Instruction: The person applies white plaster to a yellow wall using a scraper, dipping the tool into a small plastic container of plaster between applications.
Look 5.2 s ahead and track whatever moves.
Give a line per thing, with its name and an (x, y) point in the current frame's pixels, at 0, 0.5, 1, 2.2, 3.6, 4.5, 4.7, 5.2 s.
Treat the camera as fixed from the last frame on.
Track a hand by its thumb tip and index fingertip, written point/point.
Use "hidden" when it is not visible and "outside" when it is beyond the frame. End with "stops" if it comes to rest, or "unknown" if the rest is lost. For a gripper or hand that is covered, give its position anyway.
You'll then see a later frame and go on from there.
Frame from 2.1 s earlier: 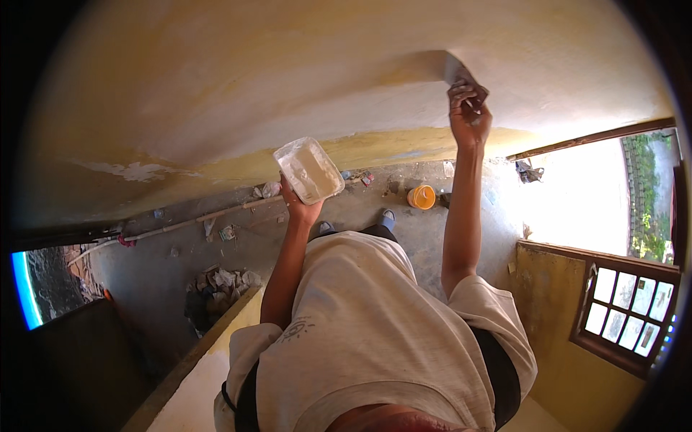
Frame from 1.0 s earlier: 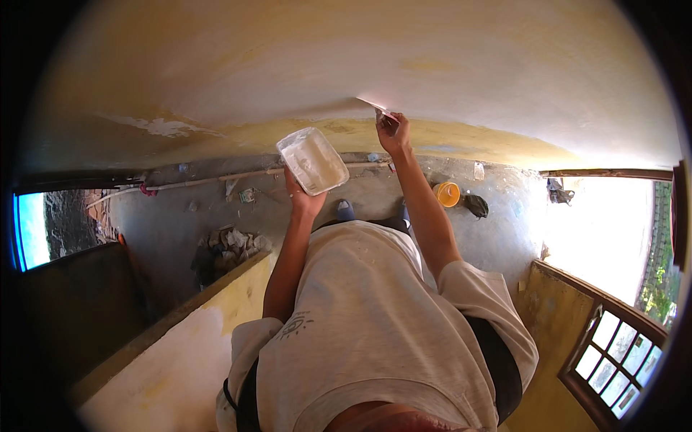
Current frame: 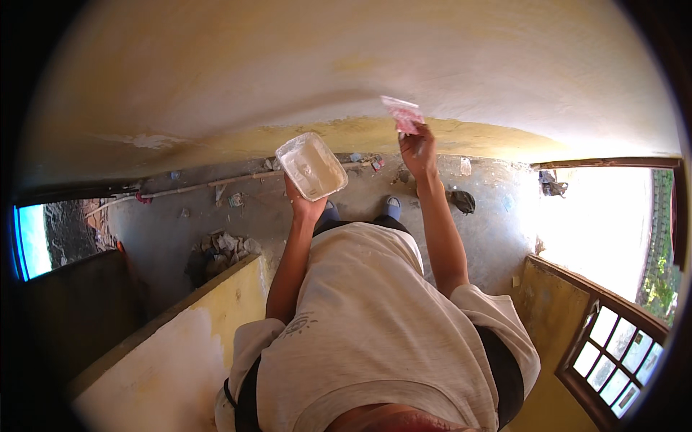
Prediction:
small rectangular plastic plaster container: (311, 166) (258, 199) (283, 174) (284, 159) (312, 150) (254, 192) (271, 172) (285, 161)
red plaster scraper: (404, 114) (332, 128) (426, 103) (407, 79) (509, 82) (326, 119) (353, 85) (399, 100)
left hand: (288, 169)/(306, 154) (237, 205)/(249, 189) (261, 178)/(277, 165) (261, 159)/(278, 146) (289, 149)/(306, 138) (234, 199)/(248, 183) (250, 175)/(265, 161) (263, 160)/(280, 147)
right hand: (422, 121)/(414, 115) (339, 126)/(335, 127) (431, 117)/(422, 105) (429, 94)/(411, 80) (518, 101)/(503, 84) (340, 115)/(335, 116) (376, 88)/(364, 83) (414, 115)/(404, 100)

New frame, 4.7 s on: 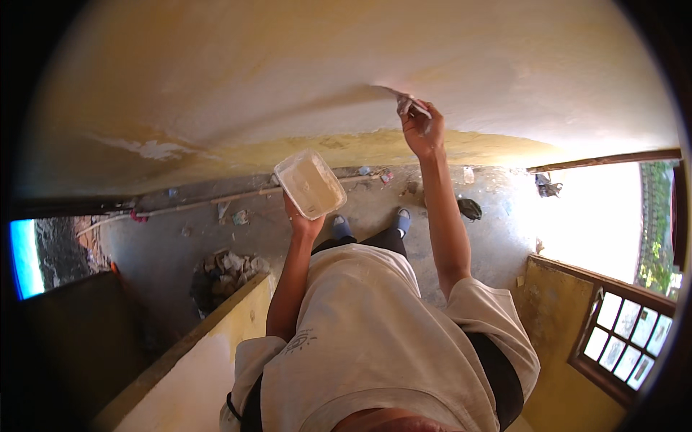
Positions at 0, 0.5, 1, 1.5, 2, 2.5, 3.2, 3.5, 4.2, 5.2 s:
small rectangular plastic plaster container: (310, 184) (327, 172) (290, 206) (332, 174) (304, 203) (309, 198) (332, 181) (305, 204) (329, 174) (308, 176)
red plaster scraper: (401, 97) (447, 115) (359, 132) (499, 52) (366, 145) (390, 117) (429, 130) (360, 148) (491, 50) (387, 120)
left hand: (287, 187)/(302, 173) (304, 171)/(321, 157) (268, 212)/(282, 195) (305, 174)/(323, 159) (281, 207)/(295, 192) (287, 204)/(302, 189) (309, 183)/(325, 169) (284, 209)/(297, 194) (302, 175)/(319, 161) (287, 181)/(303, 165)
right hand: (424, 102)/(412, 97) (461, 129)/(451, 115) (369, 131)/(366, 132) (517, 84)/(504, 61) (377, 143)/(370, 140) (407, 117)/(398, 115) (442, 137)/(435, 129) (368, 147)/(360, 145) (510, 77)/(495, 59) (403, 121)/(394, 121)

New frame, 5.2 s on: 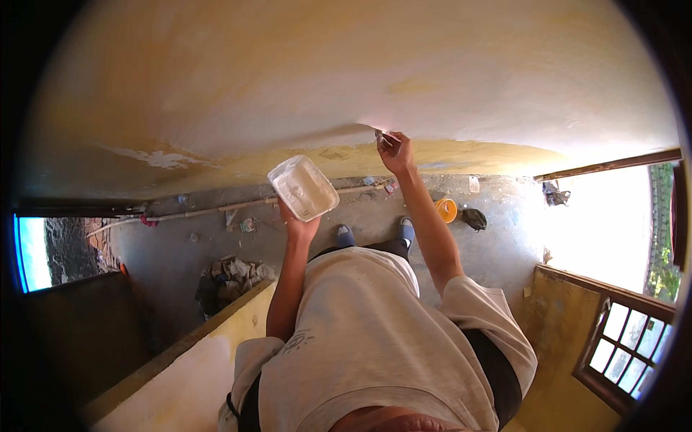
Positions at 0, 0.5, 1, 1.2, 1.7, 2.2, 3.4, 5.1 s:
small rectangular plastic plaster container: (303, 188) (344, 177) (316, 198) (313, 196) (364, 175) (328, 191) (429, 170) (433, 193)
red plaster scraper: (382, 132) (532, 100) (378, 158) (386, 144) (527, 97) (412, 163) (474, 167) (465, 184)
left hand: (282, 192)/(298, 178) (320, 180)/(336, 166) (294, 202)/(308, 188) (292, 200)/(306, 184) (339, 175)/(355, 163) (306, 196)/(320, 181) (407, 165)/(420, 154) (410, 187)/(427, 176)
right hand: (398, 132)/(389, 133) (536, 119)/(524, 98) (387, 155)/(383, 156) (396, 143)/(393, 144) (535, 114)/(522, 99) (423, 160)/(416, 157) (487, 171)/(480, 165) (483, 188)/(484, 173)

